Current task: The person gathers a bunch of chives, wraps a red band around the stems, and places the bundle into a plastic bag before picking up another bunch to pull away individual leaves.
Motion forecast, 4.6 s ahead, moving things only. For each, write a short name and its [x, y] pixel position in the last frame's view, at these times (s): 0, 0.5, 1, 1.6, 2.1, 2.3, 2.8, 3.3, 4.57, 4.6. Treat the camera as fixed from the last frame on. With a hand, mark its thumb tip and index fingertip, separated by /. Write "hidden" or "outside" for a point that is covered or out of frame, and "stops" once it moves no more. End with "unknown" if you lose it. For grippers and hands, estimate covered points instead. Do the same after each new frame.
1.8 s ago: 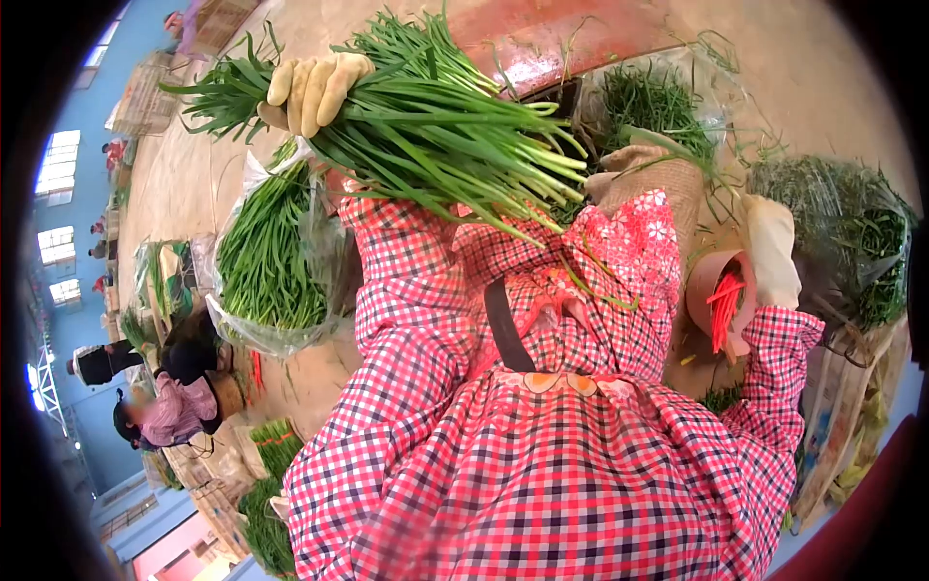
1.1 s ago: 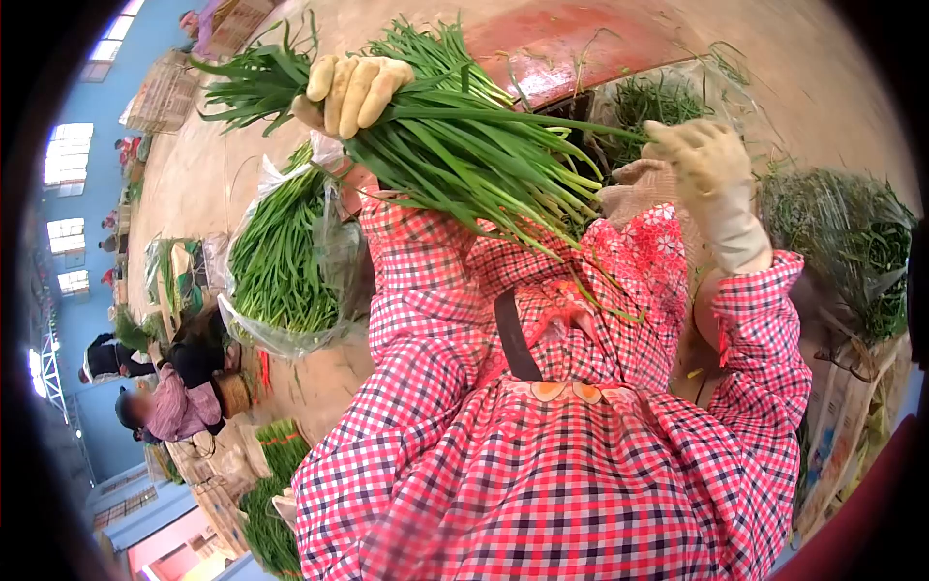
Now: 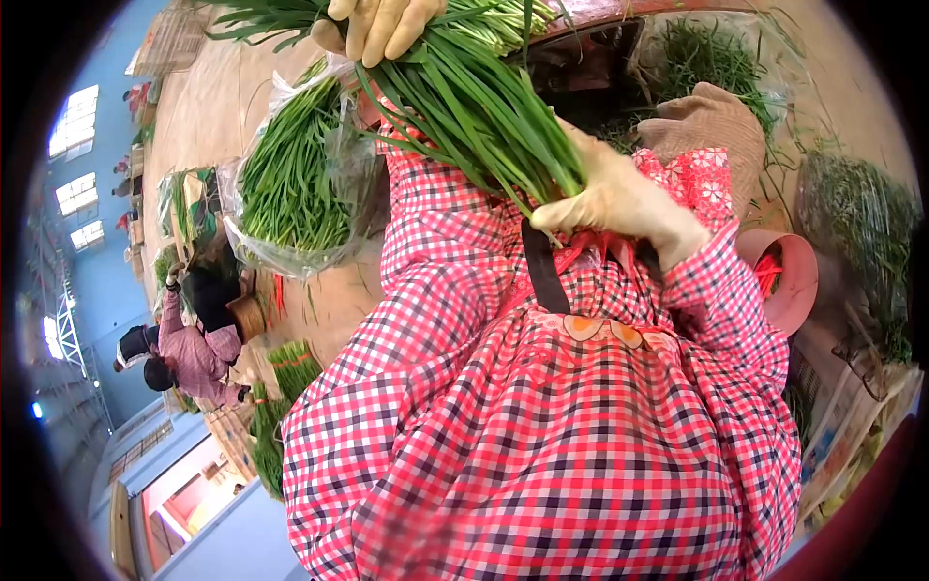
bunch of green chives: [443, 80] [459, 69] [465, 31] [610, 6] [839, 48] hidden hidden outside hidden hidden
left hand: [308, 31]/[319, 18] [324, 20]/outside outside outside outside [806, 66]/[817, 62] [838, 50]/[816, 36] [840, 92]/[836, 100] [851, 172]/[842, 136] [855, 163]/[845, 129]
right hand: [532, 219]/[534, 112] [531, 176]/[532, 123] [537, 176]/[538, 122] [714, 188]/[707, 138] [862, 153]/[862, 143] [846, 142]/[844, 135] [808, 125]/[808, 112] [799, 123]/[803, 111] [848, 144]/[868, 132] [847, 143]/[871, 125]

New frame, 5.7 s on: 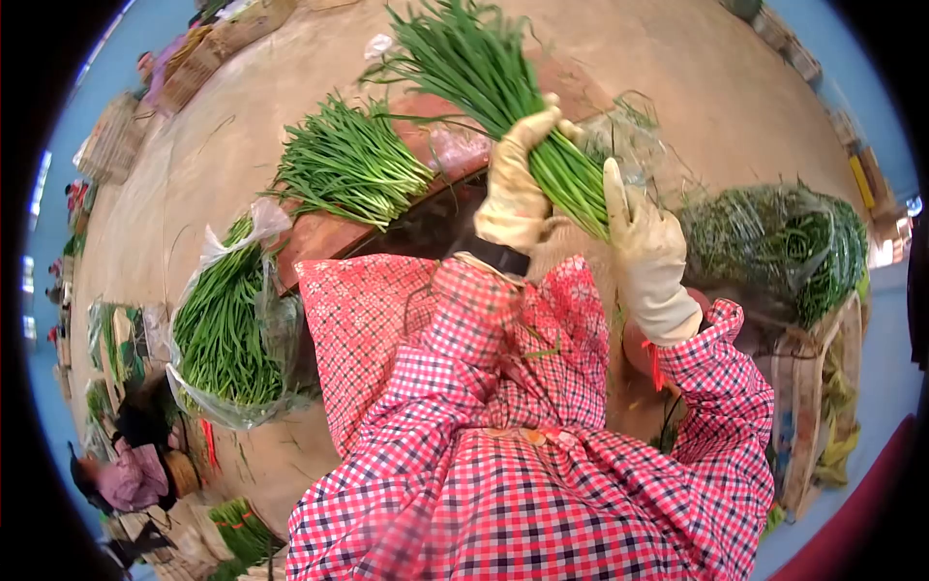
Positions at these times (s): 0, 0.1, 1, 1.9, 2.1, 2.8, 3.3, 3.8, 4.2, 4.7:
bunch of green chives: [505, 105] [494, 112] [467, 103] [476, 68] [436, 82] [304, 170] [307, 165] [342, 171] [357, 182] [327, 213]
left hand: [545, 116]/[554, 105] [523, 113]/[535, 98] [509, 141]/[512, 111] [488, 103]/[473, 74] [455, 88]/[452, 70] [284, 164]/[294, 120] [324, 173]/[329, 127] [368, 176]/[383, 155] [368, 177]/[386, 158] [309, 200]/[317, 151]
right hand: [628, 219]/[616, 167] [632, 241]/[630, 199] [567, 178]/[576, 140] [462, 56]/[465, 48] [420, 36]/[417, 31] [506, 124]/[509, 126] [380, 132]/[386, 132] [371, 155]/[370, 150] [350, 155]/[349, 142] [434, 228]/[423, 211]

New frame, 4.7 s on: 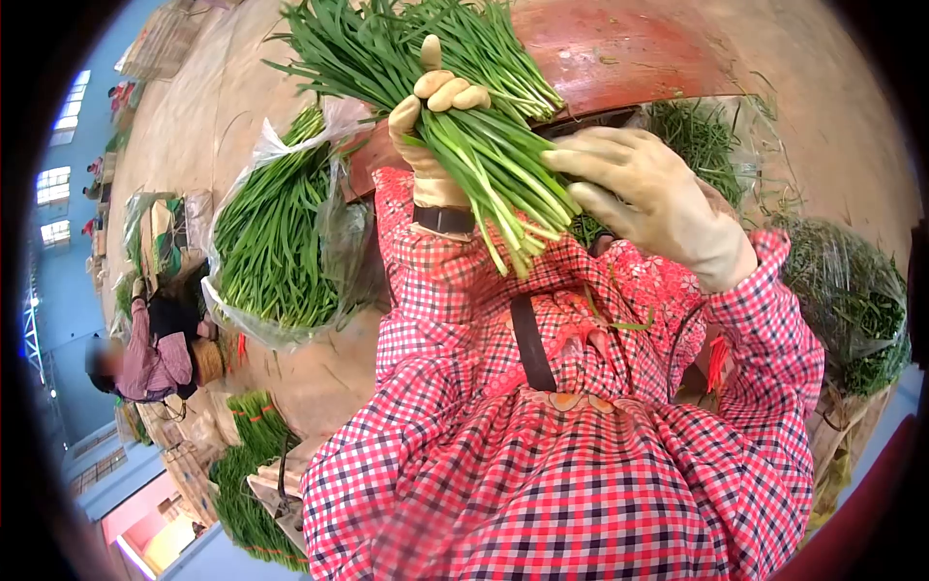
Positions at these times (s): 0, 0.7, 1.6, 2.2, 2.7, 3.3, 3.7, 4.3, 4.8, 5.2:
bunch of green chives: [436, 123] [439, 119] [446, 131] [432, 118] [380, 138] [391, 84] [433, 71] [451, 56] [439, 61] [455, 56]
left hand: [414, 103]/[432, 43] [390, 101]/[399, 74] [398, 118]/[420, 63] [401, 97]/[419, 59] [417, 136]/[420, 111] [412, 96]/[415, 67] [406, 91]/[418, 40] [401, 50]/[426, 65] [432, 40]/[468, 17] [445, 32]/[466, 14]
right hand: [586, 181]/[575, 154] [608, 200]/[593, 214] [636, 224]/[632, 201] [641, 253]/[637, 247] [486, 254]/[509, 150] [483, 151]/[485, 95] [459, 129]/[472, 110] [470, 80]/[464, 84] [479, 110]/[474, 116] [592, 200]/[587, 181]

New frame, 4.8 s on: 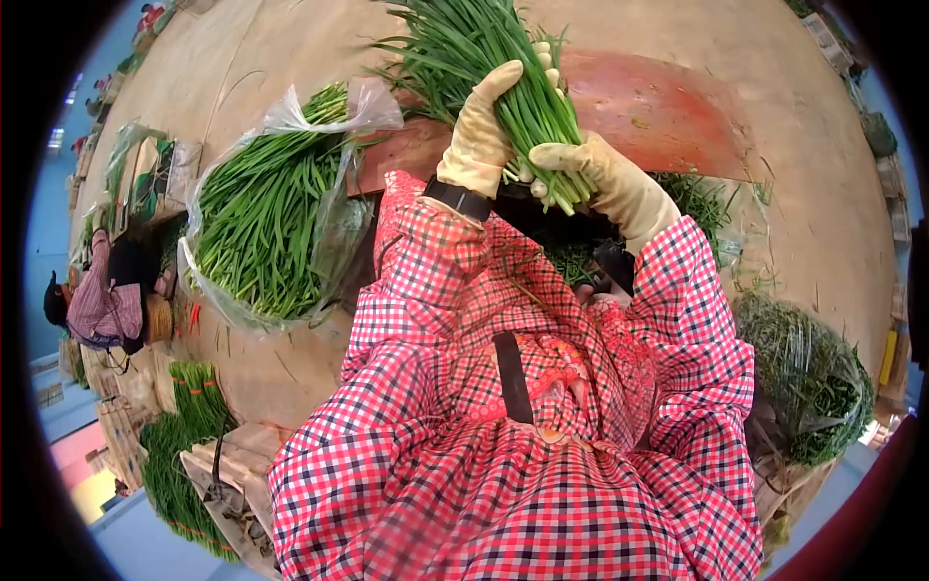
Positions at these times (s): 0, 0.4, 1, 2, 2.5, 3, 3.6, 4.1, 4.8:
bunch of green chives: [508, 87] [518, 86] [536, 94] [520, 97] [518, 89] [513, 94] [498, 89] stops
left hand: [509, 64]/[545, 53] [520, 60]/[541, 48] [538, 64]/[553, 56] [531, 73]/[545, 70] [529, 71]/[546, 67] [513, 65]/[531, 59] [481, 57]/[499, 51] [492, 69]/[506, 61] [494, 73]/[513, 64]
right hand: [537, 151]/[523, 153] [604, 258]/[601, 238] [598, 296]/[608, 284] [603, 181]/[597, 166] [593, 194]/[606, 180] [598, 195]/[605, 186] [612, 217]/[614, 196] [568, 182]/[581, 180] [593, 181]/[601, 167]

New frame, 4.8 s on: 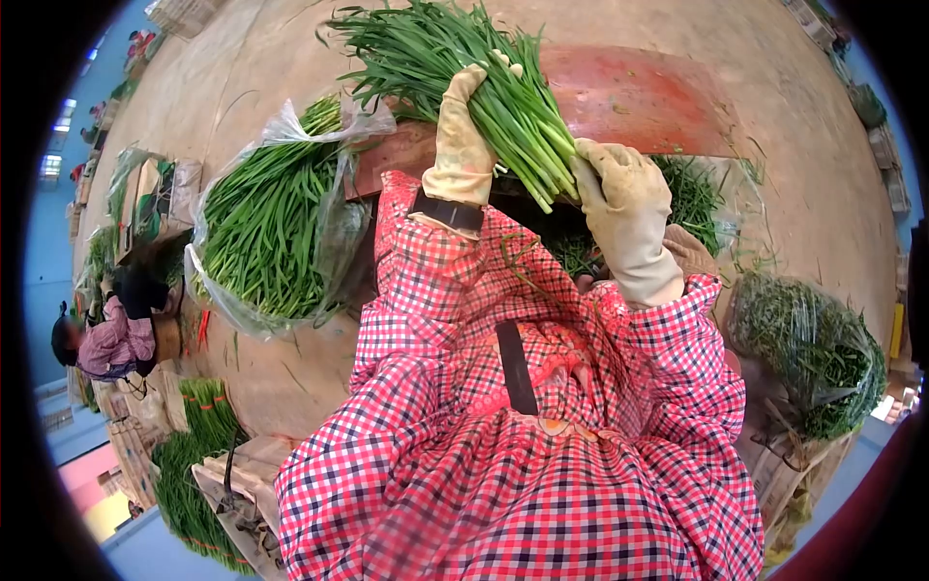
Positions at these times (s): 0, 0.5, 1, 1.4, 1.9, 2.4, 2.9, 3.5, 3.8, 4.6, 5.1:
bunch of green chives: [479, 90] [485, 93] [467, 84] [404, 125] [433, 71] [480, 88] [484, 79] [493, 95] [490, 90] [480, 80] [475, 82]
pile of trimmed chives: [493, 63] [493, 63] [493, 63] [493, 63] [493, 63] [493, 63] [493, 63] [492, 84] [490, 79] [466, 56] [457, 57]
left hand: [473, 69]/[491, 60] [474, 71]/[495, 55] [480, 77]/[500, 47] [439, 142]/[447, 102] [423, 54]/[450, 41] [402, 37]/[382, 33] [479, 112]/[510, 84] [491, 115]/[524, 95] [498, 115]/[526, 97] [518, 115]/[544, 100] [521, 110]/[536, 98]
right hand: [575, 162]/[581, 148] [573, 177]/[571, 161] [560, 179]/[604, 110] [482, 230]/[506, 145] [492, 160]/[515, 102] [535, 133]/[545, 102] [533, 134]/[536, 101] [584, 113]/[602, 107] [555, 99]/[575, 107] [537, 112]/[547, 112] [491, 47]/[482, 44]

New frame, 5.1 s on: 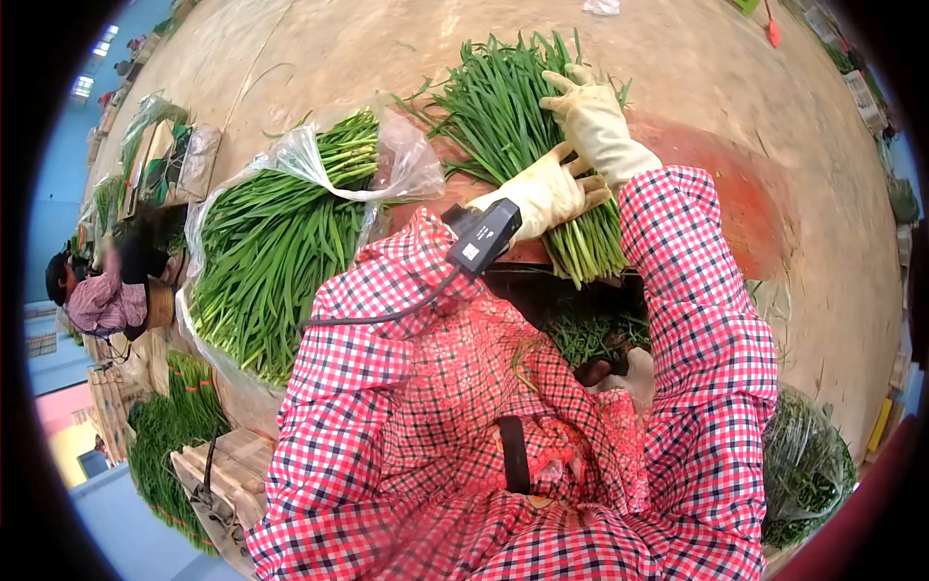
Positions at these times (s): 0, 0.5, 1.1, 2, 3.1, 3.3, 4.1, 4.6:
bunch of green chives: [534, 145] [542, 155] [576, 216] [557, 176] [532, 140] [532, 143] [514, 146] [515, 143]
pile of trimmed chives: [534, 145] [541, 160] [592, 263] [594, 205] [520, 156] [516, 157] [490, 161] [488, 156]
red band: [632, 176] [632, 176] [503, 201] [569, 265] [625, 212] [628, 202] [622, 128] [632, 127]
left hand: [577, 192]/[596, 180] [570, 200]/[596, 190] [577, 201]/[606, 203] [598, 214]/[621, 175] [595, 224]/[612, 175] [589, 236]/[615, 170] [620, 230]/[623, 205] [628, 228]/[630, 213]
right hand: [561, 108]/[551, 100] [617, 100]/[609, 105] [499, 245]/[496, 224] [574, 273]/[571, 260] [619, 213]/[625, 200] [623, 205]/[628, 191] [498, 160]/[476, 138] [496, 142]/[475, 121]

